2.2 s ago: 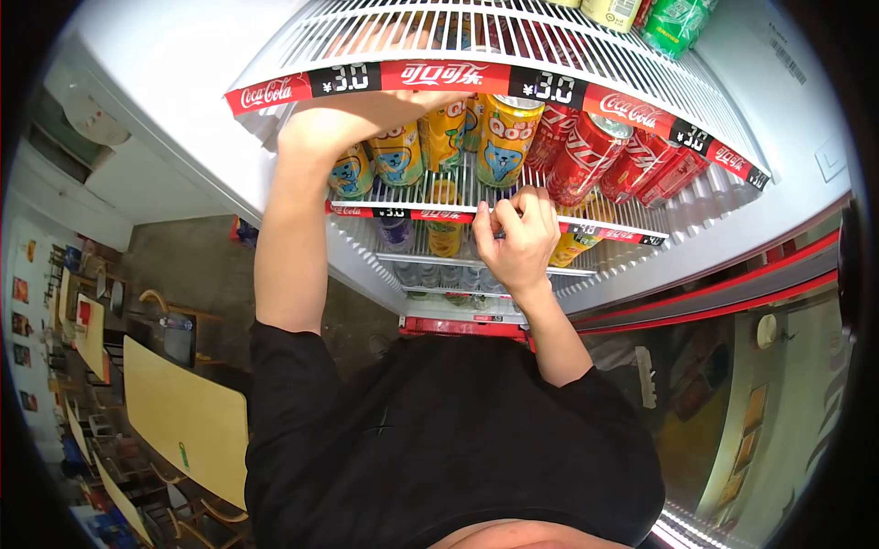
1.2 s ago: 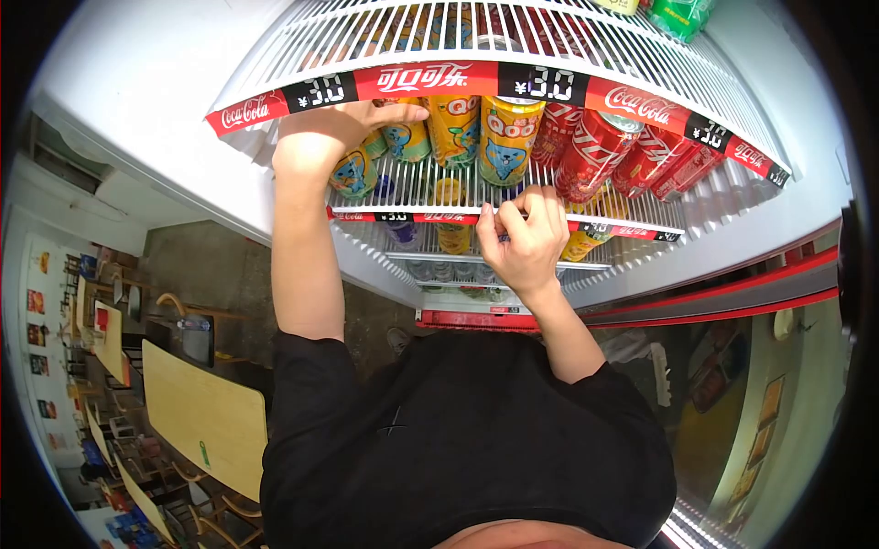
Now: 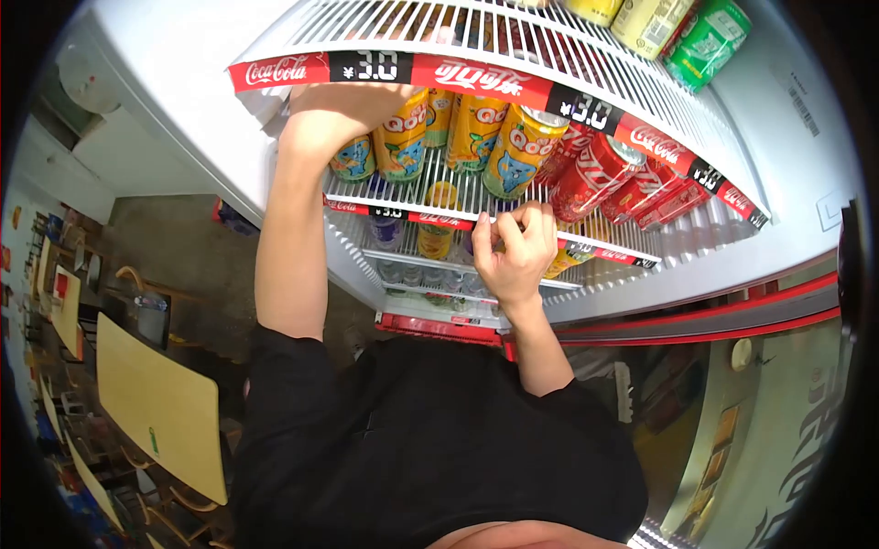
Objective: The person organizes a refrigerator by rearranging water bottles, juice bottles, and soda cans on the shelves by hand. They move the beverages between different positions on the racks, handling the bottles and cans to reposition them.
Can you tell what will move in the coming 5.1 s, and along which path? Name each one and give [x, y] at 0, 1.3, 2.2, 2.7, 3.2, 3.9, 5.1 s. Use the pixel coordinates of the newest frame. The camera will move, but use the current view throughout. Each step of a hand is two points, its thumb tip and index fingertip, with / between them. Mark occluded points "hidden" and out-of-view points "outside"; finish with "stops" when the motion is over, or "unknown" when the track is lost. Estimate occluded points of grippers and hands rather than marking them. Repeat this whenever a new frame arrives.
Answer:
yellow Qoo juice can: [401, 139] [406, 156] hidden hidden [409, 137] [402, 140] [430, 105]
left hand: [389, 98]/[374, 96] [408, 93]/[389, 100] [452, 106]/[415, 112] [456, 120]/[399, 91] [441, 114]/[379, 106] [419, 113]/[375, 108] [341, 109]/[374, 71]

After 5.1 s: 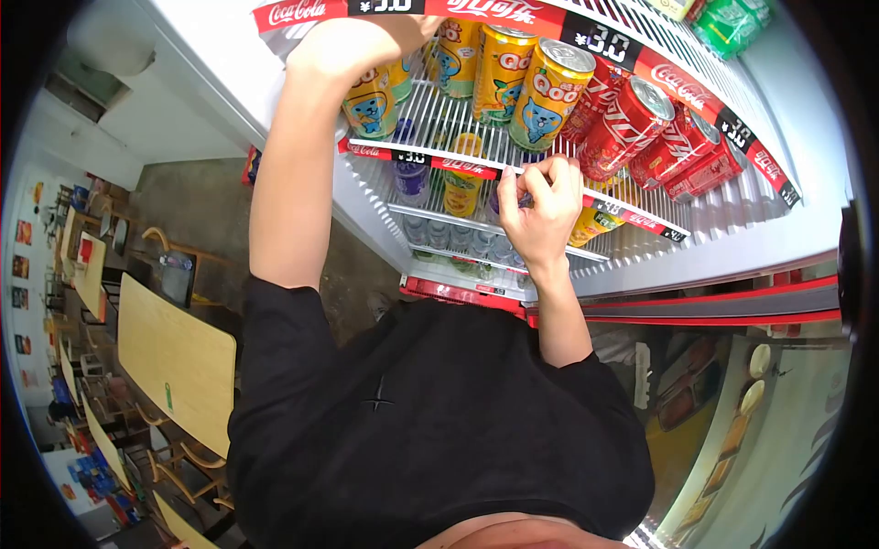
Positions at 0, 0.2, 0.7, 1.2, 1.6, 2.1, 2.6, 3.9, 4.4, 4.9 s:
yellow Qoo juice can: [503, 75] [503, 75] [503, 75] [503, 75] [500, 76] [499, 75] [500, 74] [501, 75] [486, 77] [481, 78]
yellow Qoo juice can: [457, 58] [457, 60] [443, 68] [432, 74] [414, 80] stops
left hand: [367, 58]/[401, 24] [399, 46]/[429, 10] [433, 38]/[461, 4] [445, 34]/[471, 2] [447, 34]/[472, 4] [451, 35]/[472, 7] [455, 35]/[473, 10] [464, 51]/[470, 29] [503, 55]/[461, 14] [504, 62]/[472, 19]

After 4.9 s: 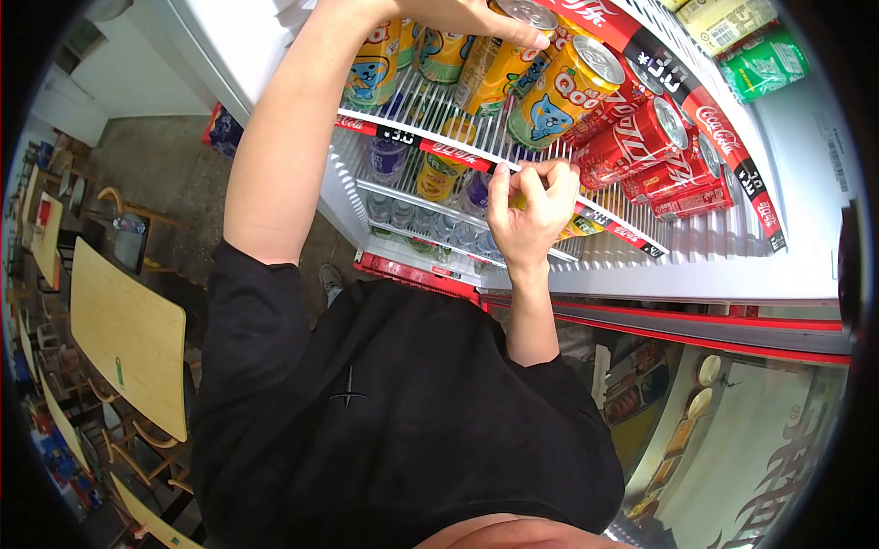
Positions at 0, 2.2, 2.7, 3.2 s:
yellow Qoo juice can: [501, 65] [498, 64] [488, 69] [477, 76]
left hand: [535, 54]/outside [530, 57]/[523, 6] stops

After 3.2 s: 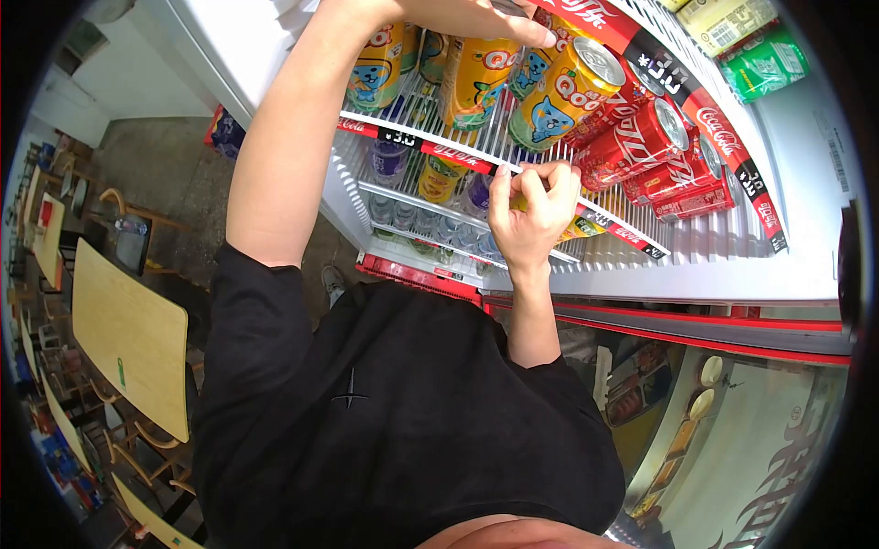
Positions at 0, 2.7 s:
left hand: [530, 55]/[527, 7] [529, 59]/[523, 29]

